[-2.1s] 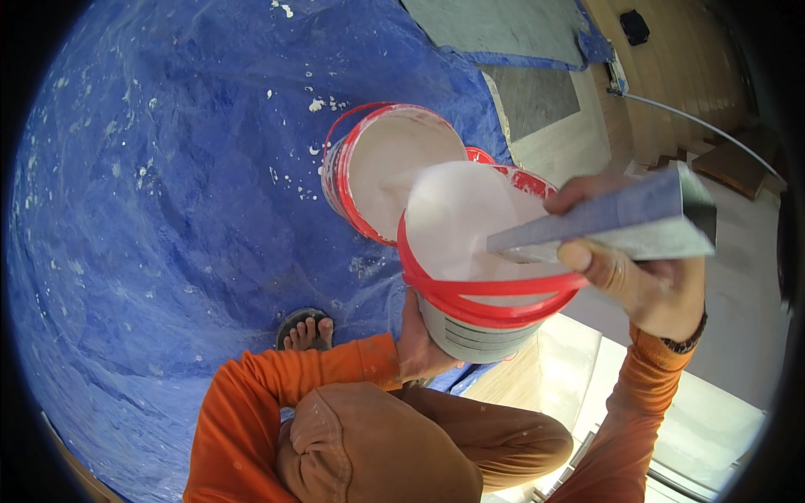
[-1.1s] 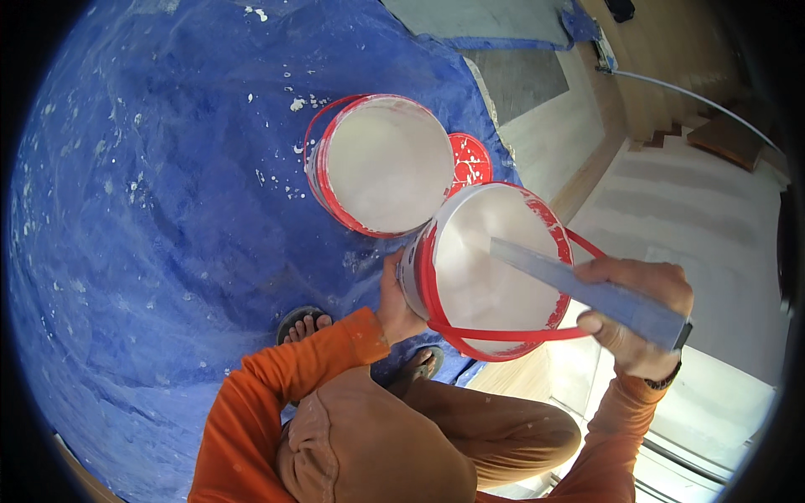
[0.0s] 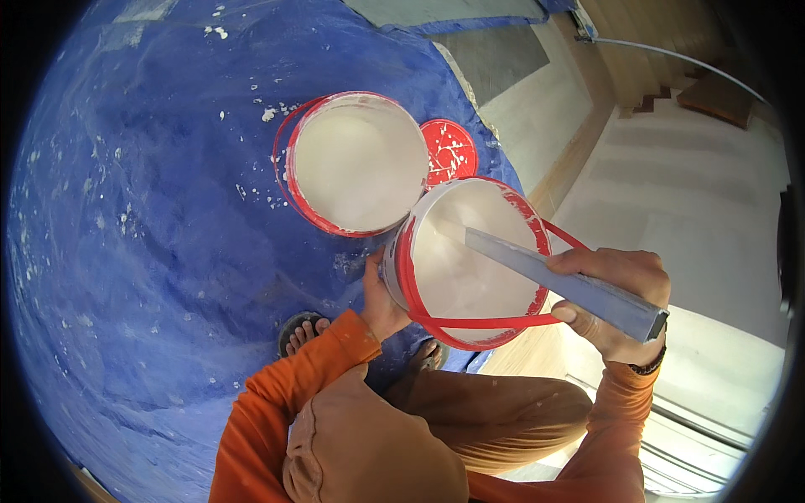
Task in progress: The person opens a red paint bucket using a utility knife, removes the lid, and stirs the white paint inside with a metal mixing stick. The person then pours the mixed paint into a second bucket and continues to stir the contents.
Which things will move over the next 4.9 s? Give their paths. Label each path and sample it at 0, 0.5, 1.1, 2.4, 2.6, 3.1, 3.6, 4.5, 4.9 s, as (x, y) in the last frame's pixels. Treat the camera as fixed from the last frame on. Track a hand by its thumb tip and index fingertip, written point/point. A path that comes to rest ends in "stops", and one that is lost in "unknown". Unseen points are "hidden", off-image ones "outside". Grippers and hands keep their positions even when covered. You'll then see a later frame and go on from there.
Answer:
white paint bucket with red rim and handle: (469, 263) (459, 263) (440, 267) (432, 303) (437, 312) stops
rectangular metal mixing stick: (560, 279) (555, 273) (539, 287) (501, 339) (479, 340) (429, 342) (431, 352) (414, 354) (408, 360)
wooden paintbrush with red tip: hidden hidden hidden (484, 287) (484, 287) (484, 287) (464, 278) (488, 232) (519, 272)
left hand: (381, 245)/(425, 236) (375, 245)/(415, 234) (355, 250)/(384, 240) (406, 333)/(410, 274) (412, 342)/(465, 290) (404, 357)/(443, 336) (404, 372)/(440, 363) (393, 380)/(421, 376) (388, 380)/(418, 379)
right hand: (544, 318)/(556, 267) (534, 304)/(545, 258) (532, 312)/(535, 277) (494, 356)/(499, 313) (473, 368)/(476, 326) (503, 340)/(497, 320) (455, 277)/(464, 277) (487, 241)/(473, 229) (508, 291)/(503, 279)

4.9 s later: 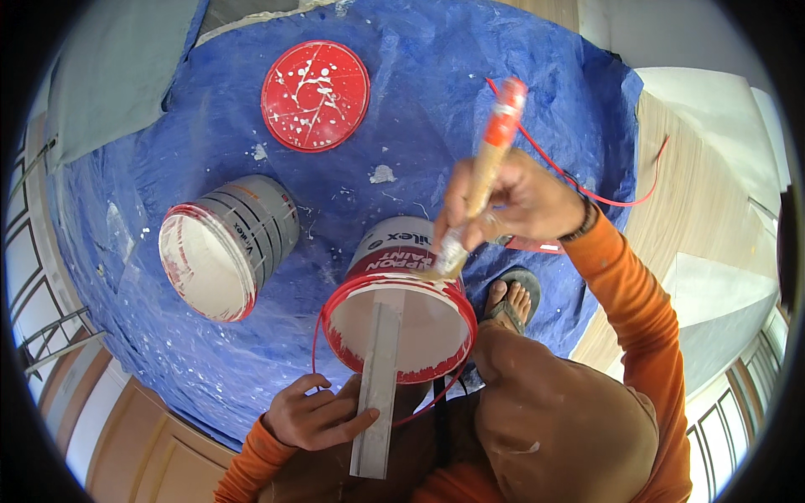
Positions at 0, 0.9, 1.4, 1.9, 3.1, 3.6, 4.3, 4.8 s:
rectangular metal mixing stick: (379, 381) (381, 385) (382, 388) (383, 384) (380, 372) (384, 370) (390, 374) (375, 434)
wooden paintbrush with red tip: (478, 189) (326, 190) (527, 199) (276, 221) (526, 216) (553, 200) (319, 240) (337, 168)
left hand: (349, 411)/(375, 409) (353, 418)/(378, 418) (351, 414)/(380, 414) (352, 413)/(380, 412) (351, 397)/(389, 394) (363, 396)/(399, 381) (375, 392)/(403, 377) (360, 436)/(378, 429)
right hand: (460, 250)/(448, 226) (328, 235)/(334, 205) (486, 242)/(487, 217) (267, 253)/(264, 230) (510, 219)/(514, 193) (560, 184)/(544, 157) (327, 250)/(316, 252) (337, 182)/(314, 185)

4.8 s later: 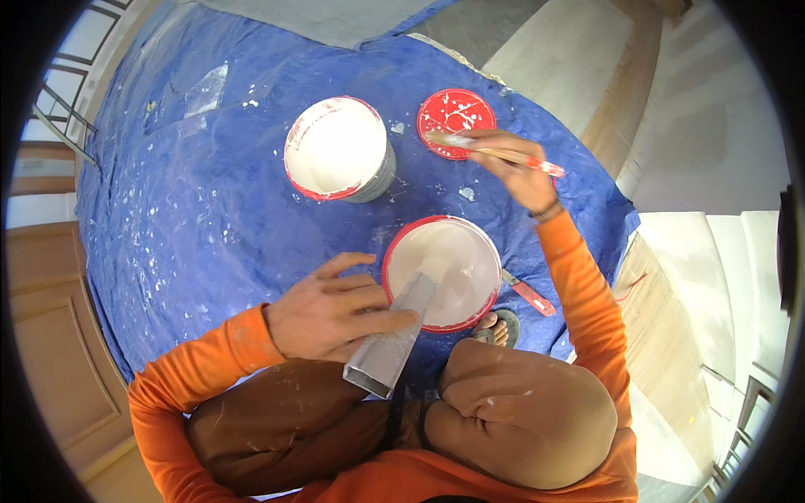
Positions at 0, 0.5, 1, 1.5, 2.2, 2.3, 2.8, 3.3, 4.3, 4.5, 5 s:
white paint bucket with red rim and handle: (340, 150) (340, 150) (340, 150) (336, 151) (327, 196) (329, 194) (293, 199) stops
rectangular metal mixing stick: (396, 329) (448, 280) (537, 292) (548, 305) (556, 277) (560, 268) (341, 102) (309, 189) (302, 168) (312, 167) (303, 149)
wooden paintbrush with red tip: (491, 151) (523, 214) stops
left hand: (370, 335)/(413, 316) (422, 308)/(420, 270) (358, 224)/(361, 215) (324, 180)/(331, 185) (330, 230)/(339, 228) (325, 236)/(336, 235) (332, 270)/(320, 247) (308, 345)/(298, 333) (312, 352)/(304, 344) (314, 332)/(313, 325) (335, 243)/(329, 229)
right hand: (479, 160)/(469, 152) (534, 257)/(522, 217) (598, 316)/(585, 288) (689, 331)/(653, 326) (698, 248)/(667, 268) (713, 215)/(684, 246) outside (288, 194)/(308, 197) (287, 162)/(307, 174) (294, 168)/(310, 175) (286, 138)/(305, 152)

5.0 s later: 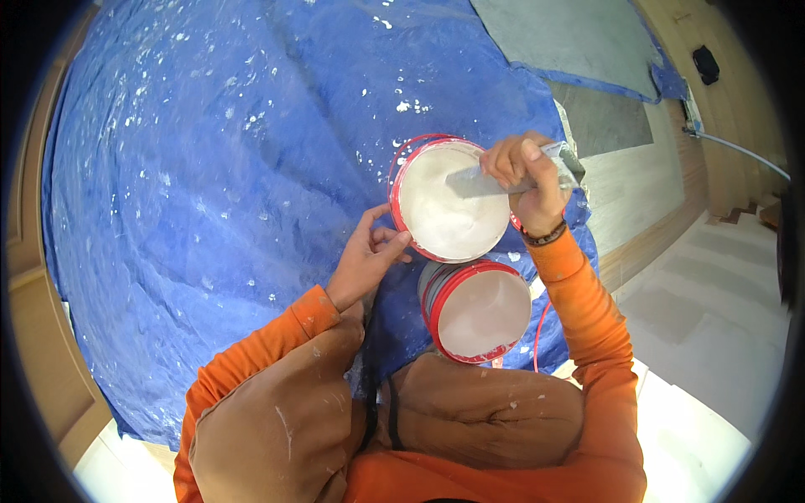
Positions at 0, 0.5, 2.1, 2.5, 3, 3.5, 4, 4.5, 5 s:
rectangular metal mixing stick: (509, 174) (508, 179) (492, 165) (515, 140) (493, 154) (482, 169) (488, 158) (481, 161) (473, 166)
left hand: (407, 234)/(393, 208) (409, 236)/(392, 202) (373, 316)/(380, 297) (374, 308)/(387, 290) (374, 303)/(385, 289) stops
right hand: (507, 151)/(500, 172) (482, 160)/(482, 184) (491, 125)/(485, 145) (503, 112)/(501, 140) (498, 119)/(501, 145) (480, 148)/(473, 158) (469, 134)/(476, 162) (454, 138)/(459, 161) (459, 129)/(464, 159)

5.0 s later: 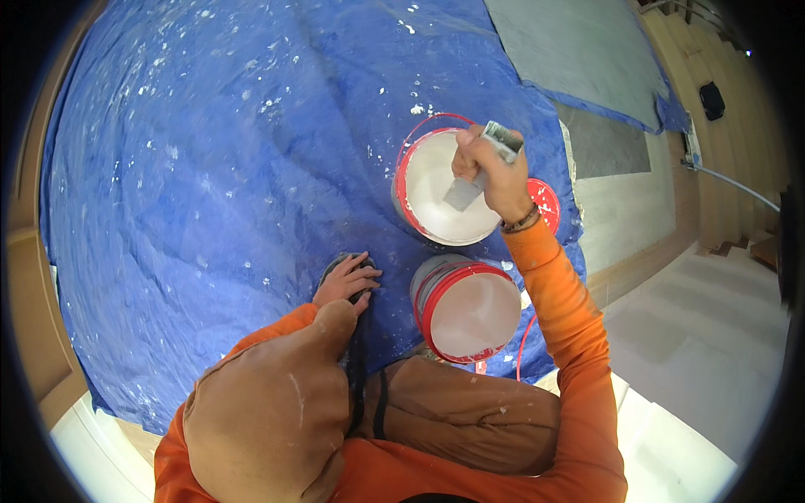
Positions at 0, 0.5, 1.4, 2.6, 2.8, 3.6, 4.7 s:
rectangular metal mixing stick: (481, 169) (489, 159) (502, 165) (502, 185) (503, 190) (521, 172) (514, 152)
right hand: (472, 133)/(473, 161) (503, 117)/(500, 148) (500, 134)/(496, 151) (524, 165)/(509, 179) (512, 167)/(505, 185) (547, 151)/(535, 164) (533, 120)/(519, 138)

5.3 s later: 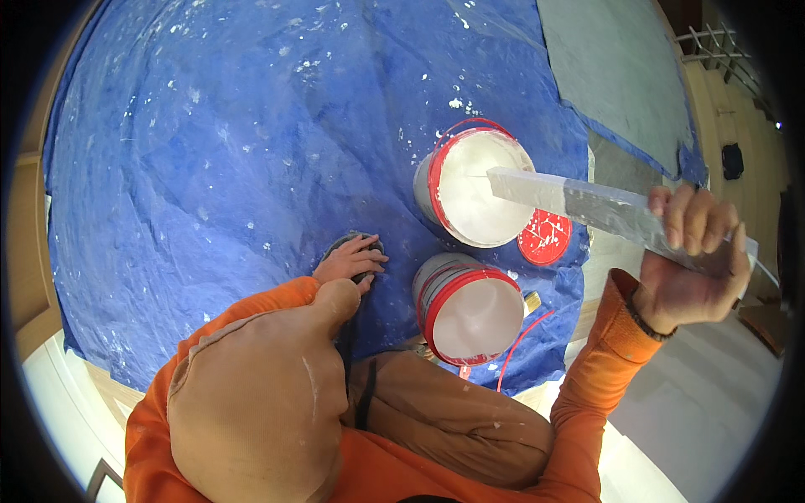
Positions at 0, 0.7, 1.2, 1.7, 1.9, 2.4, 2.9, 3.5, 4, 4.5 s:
rectangular metal mixing stick: (610, 214) (621, 234) (563, 179) (571, 214) (571, 224) (553, 229) (572, 233) (570, 235) (560, 244) (572, 237)
left hand: (364, 279)/(379, 272) (362, 280)/(377, 272) (363, 279)/(377, 273) (360, 276)/(367, 267) (365, 274)/(371, 267) (358, 269)/(367, 266) stops
right hand: (740, 236)/(709, 248) (762, 312)/(738, 314) (566, 171)/(566, 168) (553, 204)/(554, 194) (567, 210)/(568, 203) (545, 216)/(547, 211) (561, 224)/(559, 216) (570, 223)/(563, 218) (553, 231)/(554, 227) (566, 225)/(562, 220)

